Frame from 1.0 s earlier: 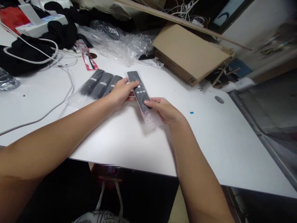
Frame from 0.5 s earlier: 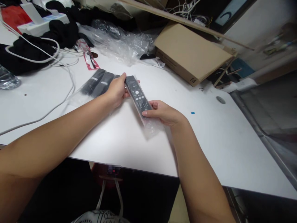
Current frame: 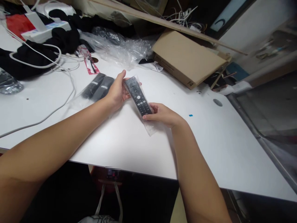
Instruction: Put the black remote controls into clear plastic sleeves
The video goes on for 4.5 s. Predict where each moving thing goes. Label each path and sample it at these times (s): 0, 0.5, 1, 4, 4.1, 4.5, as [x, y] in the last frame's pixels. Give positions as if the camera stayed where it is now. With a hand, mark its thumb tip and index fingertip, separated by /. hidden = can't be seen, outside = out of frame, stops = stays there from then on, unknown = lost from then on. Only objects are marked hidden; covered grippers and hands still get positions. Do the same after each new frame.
black remote control: [139, 98] [143, 91] [139, 96] [122, 97] stops
clear plastic sleeve: [141, 104] [146, 100] [140, 98] [120, 105] [120, 105] [119, 109]
left hand: [126, 69]/[136, 79] [142, 84]/[139, 86] [134, 85]/[133, 80] unknown
right hand: [143, 119]/[142, 111] [142, 109]/[144, 104] [142, 106]/[140, 101] [130, 104]/[130, 100] [134, 102]/[131, 100] [145, 98]/[142, 97]

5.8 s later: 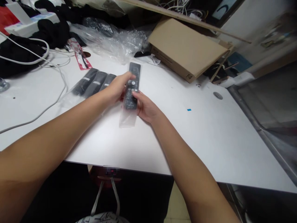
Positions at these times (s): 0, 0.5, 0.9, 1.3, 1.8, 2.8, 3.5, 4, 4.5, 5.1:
black remote control: [133, 85] [130, 89] [129, 89] [130, 91] [130, 91] [129, 92] [130, 94] [130, 99] [147, 97] [147, 97]
clear plastic sleeve: [131, 94] [132, 97] [131, 96] [131, 96] [131, 92] [127, 87] [124, 79] [120, 69] [106, 63] [127, 101]
left hand: [134, 74]/[135, 85] [126, 61]/[127, 75] [117, 57]/[116, 74] [120, 62]/[124, 72] [120, 59]/[122, 72] [118, 59]/[119, 73] [120, 56]/[120, 71] [110, 49]/[120, 59] [84, 47]/[97, 41] [126, 84]/[130, 84]
right hand: [133, 89]/[128, 91] [128, 95]/[127, 98] [128, 99]/[126, 100] [129, 99]/[124, 100] [129, 102]/[124, 104] [129, 102]/[124, 103] [129, 103]/[125, 104] [128, 105]/[126, 103] [142, 99]/[141, 92] [142, 92]/[142, 91]

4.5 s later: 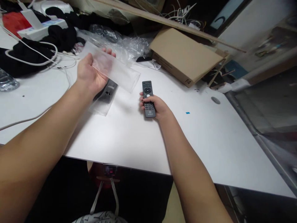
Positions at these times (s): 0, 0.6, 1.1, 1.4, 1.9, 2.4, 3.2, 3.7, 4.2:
black remote control: [148, 99] [149, 99] [145, 101] [145, 103] [188, 111] [194, 101] [191, 105] [197, 115] [197, 115]
clear plastic sleeve: [110, 67] [128, 103] [128, 101] [133, 103] [174, 111] [177, 110] [177, 110] [174, 107] [146, 106]
left hand: [92, 52]/[104, 47] [128, 86]/[132, 87] [125, 79]/[132, 82] [122, 76]/[130, 78] [128, 83]/[131, 86] [134, 88]/[135, 89] [135, 88]/[136, 91] [135, 88]/[136, 91] [138, 100]/[139, 96]
right hand: [143, 101]/[142, 95] [143, 94]/[143, 94] [134, 105]/[138, 102] [136, 107]/[140, 104] [178, 115]/[182, 113] [188, 106]/[193, 104] [186, 107]/[193, 108] [173, 100]/[179, 102] [175, 96]/[181, 94]

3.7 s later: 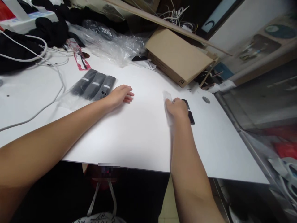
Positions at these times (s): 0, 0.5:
clear plastic sleeve: [169, 107] [142, 106]
left hand: [132, 88]/[132, 91] [135, 100]/[135, 96]
right hand: [168, 100]/[173, 102] [170, 96]/[176, 94]

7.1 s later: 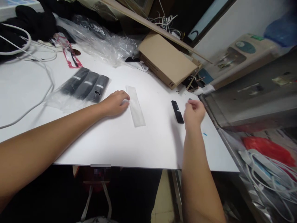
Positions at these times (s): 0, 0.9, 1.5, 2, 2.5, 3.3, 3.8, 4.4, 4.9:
clear plastic sleeve: [135, 107] [134, 106] [133, 100] [134, 106] stops
black remote control: [98, 89] [98, 89] [98, 89] [100, 87] [102, 84] [106, 91] [105, 98] [120, 87] [139, 90]
clear plastic sleeve: [96, 95] [96, 95] [96, 95] [98, 94] [100, 93] [102, 97] [100, 104] [123, 95] [140, 94]
left hand: [129, 104]/[130, 102] [119, 90]/[123, 88] [121, 93]/[123, 92] [111, 84]/[111, 79] [112, 90]/[110, 83] [114, 93]/[110, 84] [114, 99]/[111, 86] [111, 62]/[117, 72] unknown
right hand: [188, 106]/[189, 103] [128, 100]/[131, 92] [115, 107]/[128, 98] [123, 99]/[131, 90] [123, 99]/[130, 89] [141, 90]/[148, 79] [136, 92]/[144, 77] [123, 106]/[119, 107] [141, 110]/[134, 109]

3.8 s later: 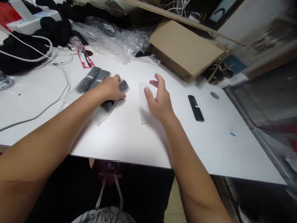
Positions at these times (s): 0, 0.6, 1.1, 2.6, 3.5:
black remote control: [115, 95] [129, 82] [150, 84] [183, 85] [184, 99]
clear plastic sleeve: [111, 102] [132, 90] [150, 88] [123, 99] [123, 99]
left hand: [124, 96]/[121, 83] [120, 57]/[127, 68] unknown
right hand: [147, 87]/[155, 70] [132, 102]/[129, 103] [152, 105]/[144, 105] [175, 90]/[181, 87] [180, 99]/[188, 100]

